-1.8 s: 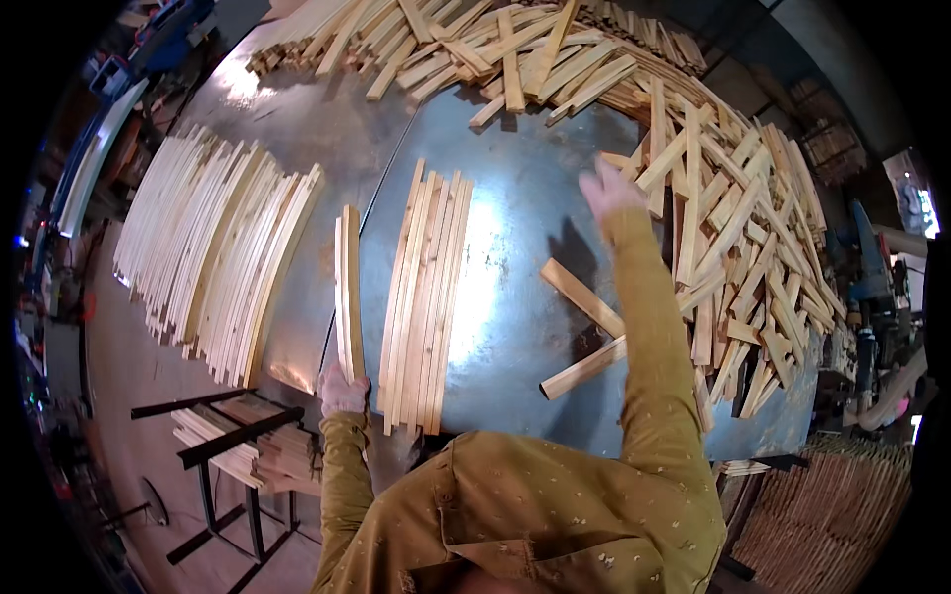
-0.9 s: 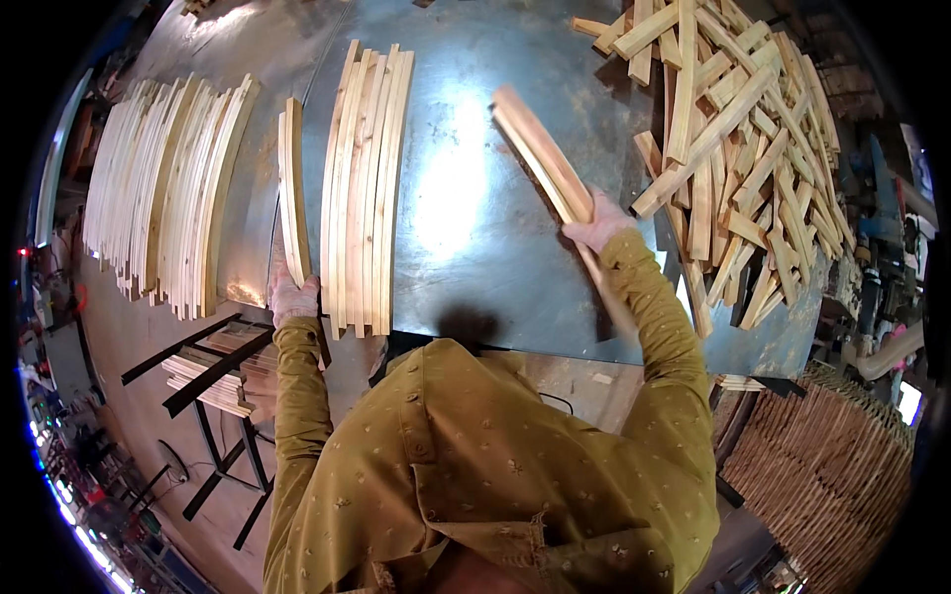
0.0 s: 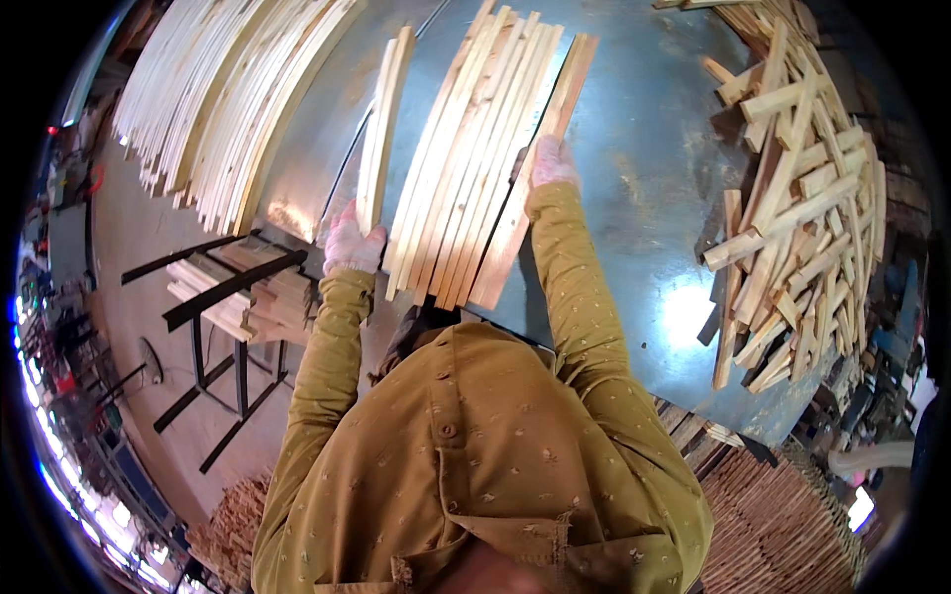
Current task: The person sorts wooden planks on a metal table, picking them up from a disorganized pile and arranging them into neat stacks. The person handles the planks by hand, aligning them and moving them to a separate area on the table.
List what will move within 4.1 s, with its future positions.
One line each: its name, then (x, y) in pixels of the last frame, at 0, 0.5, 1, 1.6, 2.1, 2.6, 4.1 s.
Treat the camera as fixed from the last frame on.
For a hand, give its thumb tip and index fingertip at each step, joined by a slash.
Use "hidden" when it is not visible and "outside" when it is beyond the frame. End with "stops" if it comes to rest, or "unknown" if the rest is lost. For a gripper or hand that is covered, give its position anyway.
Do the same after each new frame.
small bundle of wooden planks: (380, 134) (382, 126) (356, 109) (365, 107) (172, 272) (208, 324) hidden
wide bundle of aligned planks: (465, 156) (465, 156) (465, 156) (465, 156) (465, 156) (465, 156) outside
curved wooden plank: (528, 166) (502, 177) hidden hidden hidden hidden hidden
curved wooden plank: (538, 171) (589, 192) (403, 146) (359, 126) hidden hidden hidden
left hand: (382, 230)/(352, 200) (379, 226)/(353, 198) (346, 220)/(323, 190) (355, 202)/(320, 176) (231, 320)/(208, 314) (234, 328)/(232, 341) unknown
right hand: (550, 126)/(548, 134) (611, 166)/(580, 156) (412, 115)/(390, 132) (364, 183)/(371, 168) (422, 182)/(444, 107) (242, 263)/(242, 234) outside

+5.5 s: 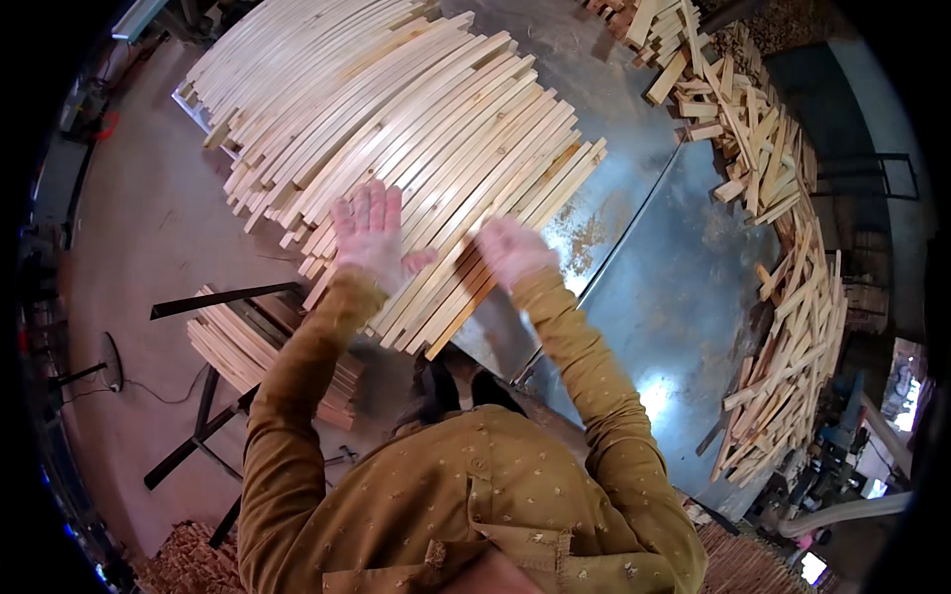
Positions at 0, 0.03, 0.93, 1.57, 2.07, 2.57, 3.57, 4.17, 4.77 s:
pale wooden plank: hidden hidden (261, 273) (216, 421) hidden hidden hidden hidden hidden
yellowish wooden plank: (517, 249) (517, 249) (517, 249) (517, 249) (519, 273) (515, 312) (246, 350) hidden hidden
left hand: (438, 253)/(396, 188) (444, 265)/(395, 195) (280, 319)/(264, 309) (256, 449)/(259, 455) (256, 408)/(254, 406) (372, 442)/(340, 392) (259, 384)/(263, 381) (428, 439)/(425, 423) (718, 401)/(706, 401)
right hand: (502, 210)/(515, 196) (527, 181)/(533, 172) (448, 221)/(481, 214) (553, 243)/(567, 232) (540, 287)/(536, 281) (484, 344)/(492, 320) (401, 460)/(386, 437) (702, 416)/(725, 407) (727, 408)/(726, 398)

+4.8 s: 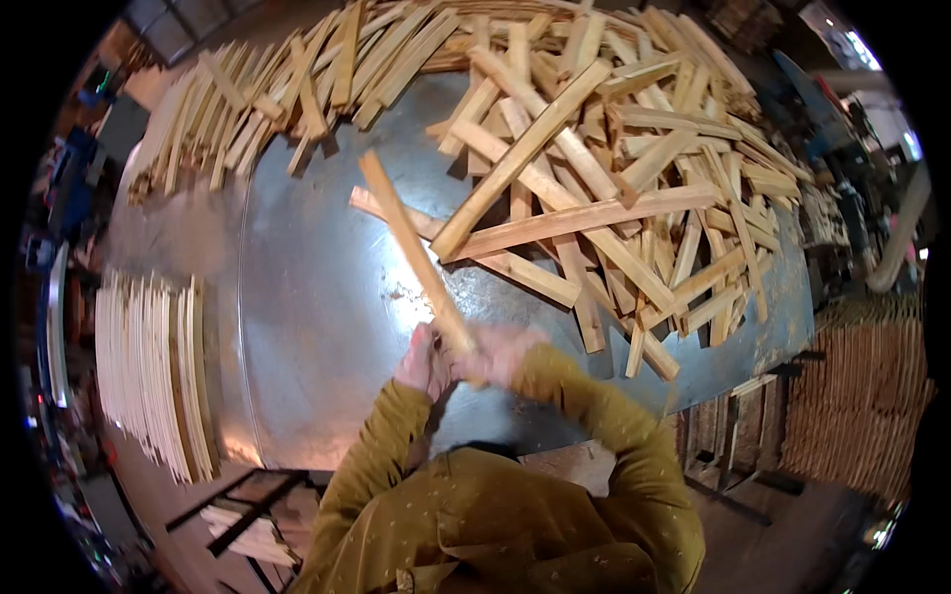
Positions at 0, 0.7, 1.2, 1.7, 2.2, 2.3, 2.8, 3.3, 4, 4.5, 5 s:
tan wooden plank: (418, 260) (372, 295) (323, 327) (339, 371) (291, 353) (283, 353) (276, 381) stops
curved wooden plank: (520, 156) (411, 266) hidden hidden hidden hidden hidden hidden hidden hidden hidden
curved wooden plank: (468, 249) (468, 249) (468, 249) (468, 249) (417, 243) (421, 244) (421, 356) (365, 313) (371, 330) stops
curved wooden plank: (587, 220) (587, 220) (587, 220) (587, 220) (450, 240) (448, 241) (371, 314) (378, 326) (385, 339) stops
pale curved plank: hidden (553, 202) (553, 202) (553, 202) (553, 202) (553, 202) (553, 202) (568, 208) (407, 345) (284, 354) (287, 373)
curved wooden plank: hidden hidden hidden hidden hidden hidden hidden hidden (665, 279) (623, 311) (450, 314)
left hand: (427, 326)/(456, 326) (358, 334)/(408, 326) (323, 338)/(366, 332) (330, 402)/(316, 384) (312, 393)/(298, 390) (308, 396)/(292, 389) (390, 357)/(404, 353) (409, 386)/(401, 369) (435, 365)/(422, 354) (305, 412)/(272, 395) (437, 386)/(385, 358)
right hand: (476, 310)/(485, 293) (442, 309)/(439, 285) (343, 216)/(357, 213) (394, 336)/(374, 313) (471, 271)/(459, 213) (465, 283)/(463, 224) (418, 331)/(407, 336) (544, 254)/(570, 224) (509, 361)/(507, 346) (617, 302)/(638, 281) (447, 295)/(444, 298)

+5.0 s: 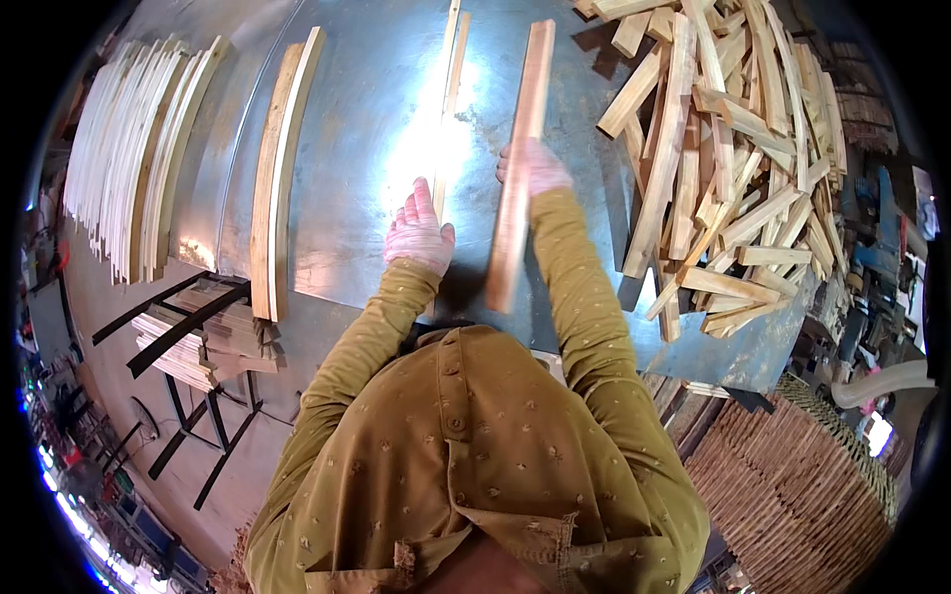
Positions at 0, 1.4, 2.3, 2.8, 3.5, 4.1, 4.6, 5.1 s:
curved wooden plank: (520, 163) (446, 160) (446, 160) hidden hidden hidden hidden hidden
curved wooden plank: (667, 148) (363, 131) (415, 157) hidden hidden hidden hidden hidden
reddish wooden plank: hidden hidden outside (588, 31) (575, 104) (486, 127) (452, 152) (449, 172)
curved wooden plank: hidden outside outside outside (594, 32) (474, 123) (431, 146) (428, 165)
curved wooden plank: hidden hidden hidden hidden hidden (641, 4) (576, 81) (527, 164)
curved wooden plank: hidden hidden hidden hidden hidden (672, 14) (592, 104) (583, 179)
left hand: (456, 237)/(408, 186) (381, 262)/(361, 245) (398, 290)/(336, 260) (531, 67)/(486, 25) (557, 77)/(561, 96) (477, 257)/(442, 240) (421, 273)/(376, 248) (539, 220)/(503, 200)
right hand: (509, 146)/(500, 149) (597, 189)/(602, 166) (625, 0)/outside (589, 130)/(584, 135) (589, 216)/(579, 218) (730, 77)/(764, 45) (640, 155)/(641, 125) (579, 175)/(559, 185)

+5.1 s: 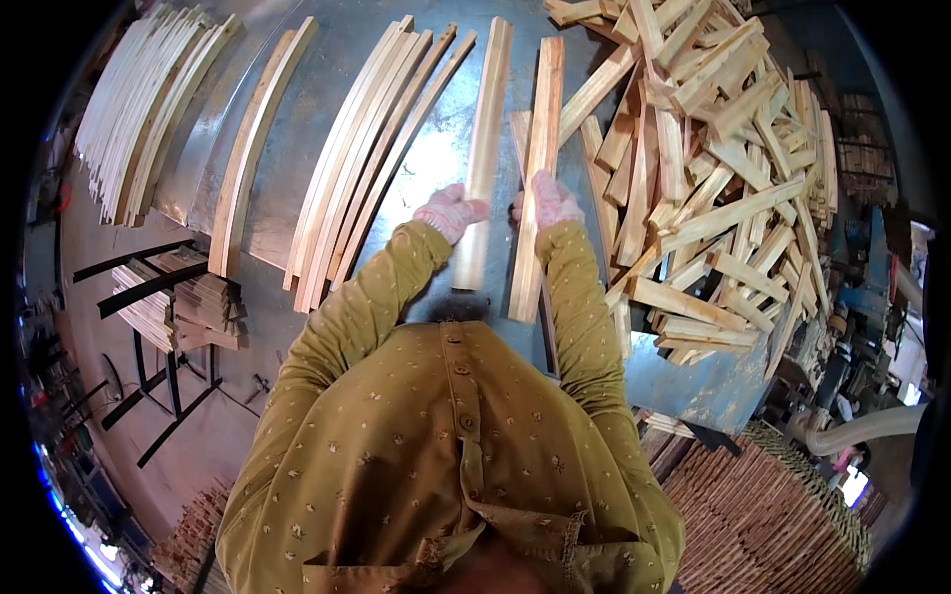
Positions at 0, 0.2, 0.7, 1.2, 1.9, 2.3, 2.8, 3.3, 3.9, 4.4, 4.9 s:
curved wooden plank: (481, 156) (476, 157) (429, 141) hidden hidden hidden hidden hidden hidden hidden hidden
curved wooden plank: (538, 178) (487, 164) (444, 143) hidden hidden hidden hidden hidden hidden hidden hidden
reddish wooden plank: (530, 208) (530, 208) (497, 171) (433, 140) hidden hidden hidden hidden hidden hidden hidden
curved wooden plank: hidden hidden hidden outside (524, 35) (298, 104) (267, 111) (257, 151) stops
curved wooden plank: hidden hidden hidden hidden hidden hidden (662, 155) (544, 141) (444, 150) (426, 152) (426, 152)
dark-edged wooden plank: hidden hidden hidden hidden hidden hidden hidden (549, 175) (489, 121) (383, 103) (345, 112)
curved wooden plank: hidden hidden hidden (595, 93) (595, 93) (595, 93) (595, 93) (595, 93) (595, 93) (595, 93) (558, 114)
left hand: (483, 211)/(456, 191) (465, 233)/(446, 206) (410, 242)/(373, 222) (336, 215)/(293, 192) (452, 115)/(421, 97) (291, 164)/(271, 162) (254, 183)/(215, 173) (423, 200)/(391, 142) (445, 282)/(418, 282) (404, 193)/(393, 172) (332, 205)/(334, 176)
right hand: (532, 171)/(515, 183) (484, 193)/(501, 181) (495, 147)/(508, 144) (686, 33)/(728, 21) (685, 41)/(739, 44) (698, 96)/(712, 89) (622, 221)/(632, 179) (521, 210)/(535, 174) (441, 216)/(481, 184) (457, 230)/(463, 205) (535, 199)/(523, 186)

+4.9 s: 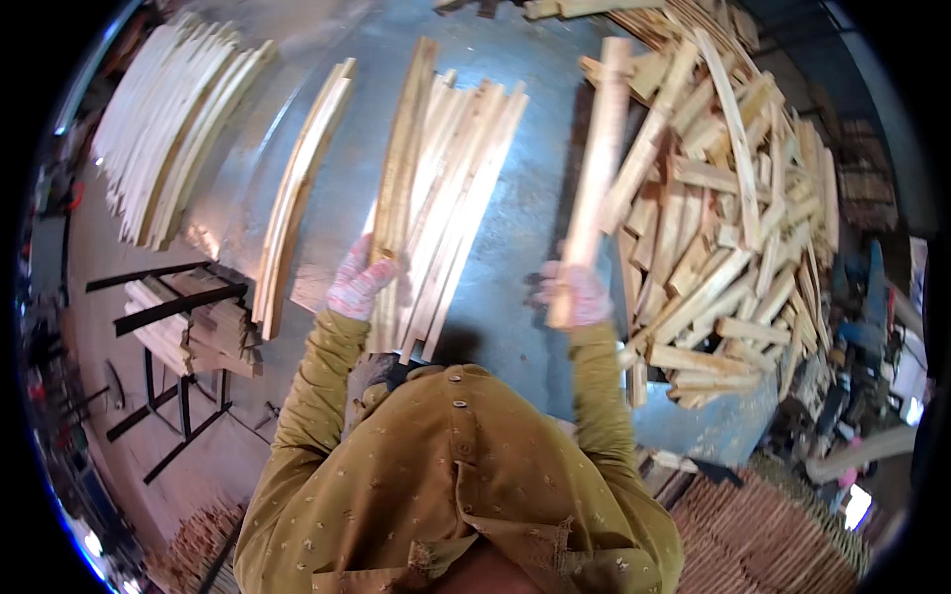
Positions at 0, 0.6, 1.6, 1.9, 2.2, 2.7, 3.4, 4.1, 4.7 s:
dark-edged wooden plank: (397, 171) (301, 258) (393, 546) hidden hidden hidden hidden hidden hidden
curved wooden plank: (593, 181) (485, 226) hidden hidden hidden hidden hidden hidden hidden
wide bundle of aligned planks: hidden (428, 224) (428, 224) (428, 224) (428, 224) (437, 220) (477, 132) (399, 190) (286, 171)
small bundle of wooden planks: hidden (288, 213) (288, 213) (288, 213) (288, 213) (288, 213) (288, 213) (302, 184) (104, 322)
left hand: (386, 265)/(384, 234) (328, 338)/(307, 313) (403, 543)/(409, 545) (374, 546)/(371, 544) (344, 451)/(324, 426) (428, 165)/(400, 139) (414, 97)/(415, 69) (304, 243)/(285, 233) (123, 335)/(127, 327)
right hand: (571, 264)/(559, 249) (463, 287)/(484, 260) (427, 300)/(437, 287) (491, 314)/(493, 288) (529, 245)/(533, 244) (483, 171)/(504, 147) (531, 125)/(571, 105) (408, 229)/(455, 187) (272, 185)/(298, 172)

